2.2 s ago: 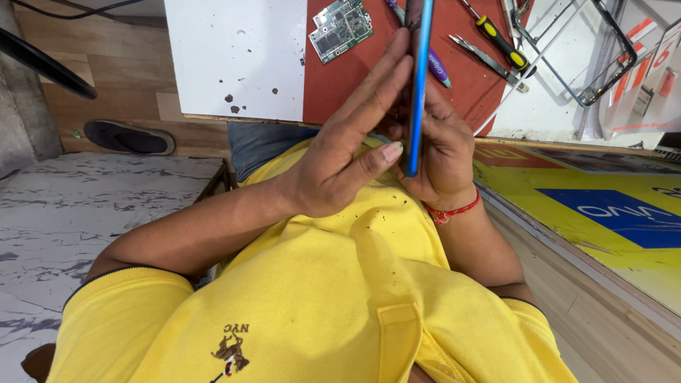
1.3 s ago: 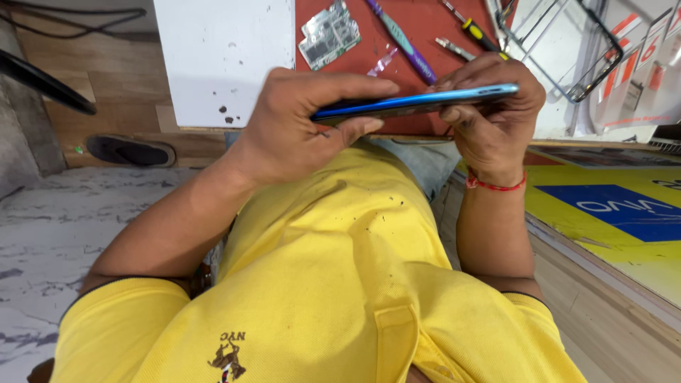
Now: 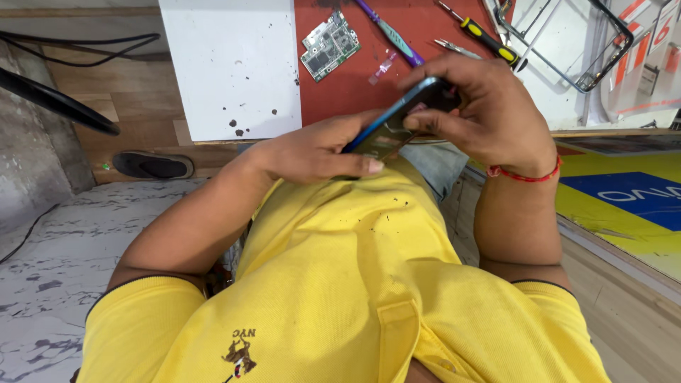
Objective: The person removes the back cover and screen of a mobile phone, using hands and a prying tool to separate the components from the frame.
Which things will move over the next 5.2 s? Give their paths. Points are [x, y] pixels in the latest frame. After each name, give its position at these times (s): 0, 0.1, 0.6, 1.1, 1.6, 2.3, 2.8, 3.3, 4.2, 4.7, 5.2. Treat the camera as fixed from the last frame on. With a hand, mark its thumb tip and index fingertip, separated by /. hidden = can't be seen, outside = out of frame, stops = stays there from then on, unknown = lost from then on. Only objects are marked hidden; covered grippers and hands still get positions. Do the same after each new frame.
blue phone body: [394, 119] [391, 113] [382, 117] [380, 129] [371, 135] [370, 146] [374, 142] [371, 157] [363, 160] [358, 153] [357, 141]
black phone screen panel: [396, 130] [391, 126] [387, 150] [388, 157] [373, 161] [380, 168] [347, 175] [374, 178] [376, 176] [372, 168] [364, 161]
left hand: [377, 165]/[400, 129] [380, 155]/[401, 135] [363, 106]/[402, 118] [375, 133]/[351, 135] [363, 136]/[342, 136] [344, 156]/[323, 148] [365, 152]/[344, 145] [353, 167]/[337, 163] [347, 187]/[342, 179] [345, 180]/[342, 169] [342, 173]/[342, 158]
right hand: [417, 121]/[413, 85] [411, 115]/[412, 71] [456, 119]/[452, 107] [405, 152]/[419, 130] [397, 155]/[409, 134] [399, 173]/[408, 156] [370, 178]/[379, 157] [384, 184]/[386, 167] [426, 162]/[422, 136] [412, 141]/[406, 126] [408, 134]/[403, 118]

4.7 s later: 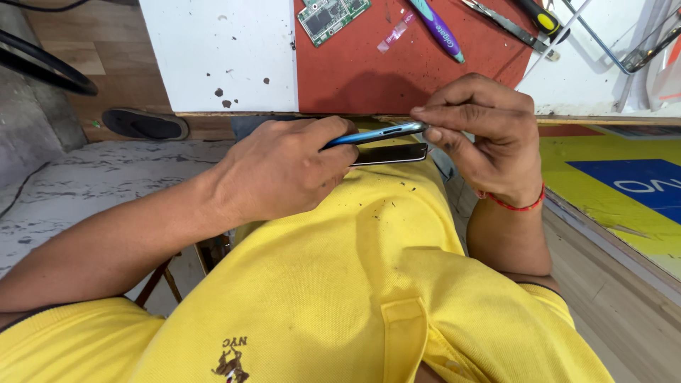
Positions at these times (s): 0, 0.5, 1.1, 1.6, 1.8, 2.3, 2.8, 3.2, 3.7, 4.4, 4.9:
blue phone body: [362, 138] [361, 125] [369, 123] [361, 115] [361, 107] [374, 106] [399, 114] [412, 104] [411, 105] [396, 97] [385, 96]
black phone screen panel: [377, 156] [369, 147] [379, 147] [364, 147] [361, 139] [370, 143] [408, 147] [419, 140] [424, 140] [404, 130] [392, 129]
left hand: [347, 169]/[344, 157] [344, 160]/[344, 144] [352, 159]/[349, 145] [336, 152]/[343, 133] [347, 147]/[347, 127] [363, 156]/[365, 130] [389, 161]/[390, 146] [397, 152]/[394, 140] [408, 149]/[408, 137] [394, 143]/[396, 129] [386, 142]/[386, 130]
right hand: [424, 127]/[418, 109] [420, 119]/[416, 101] [442, 129]/[419, 84] [430, 112]/[433, 90] [431, 104]/[434, 79] [439, 98]/[426, 80] [477, 113]/[450, 78] [472, 88]/[466, 64] [483, 113]/[462, 75] [474, 94]/[455, 70] [459, 91]/[431, 60]

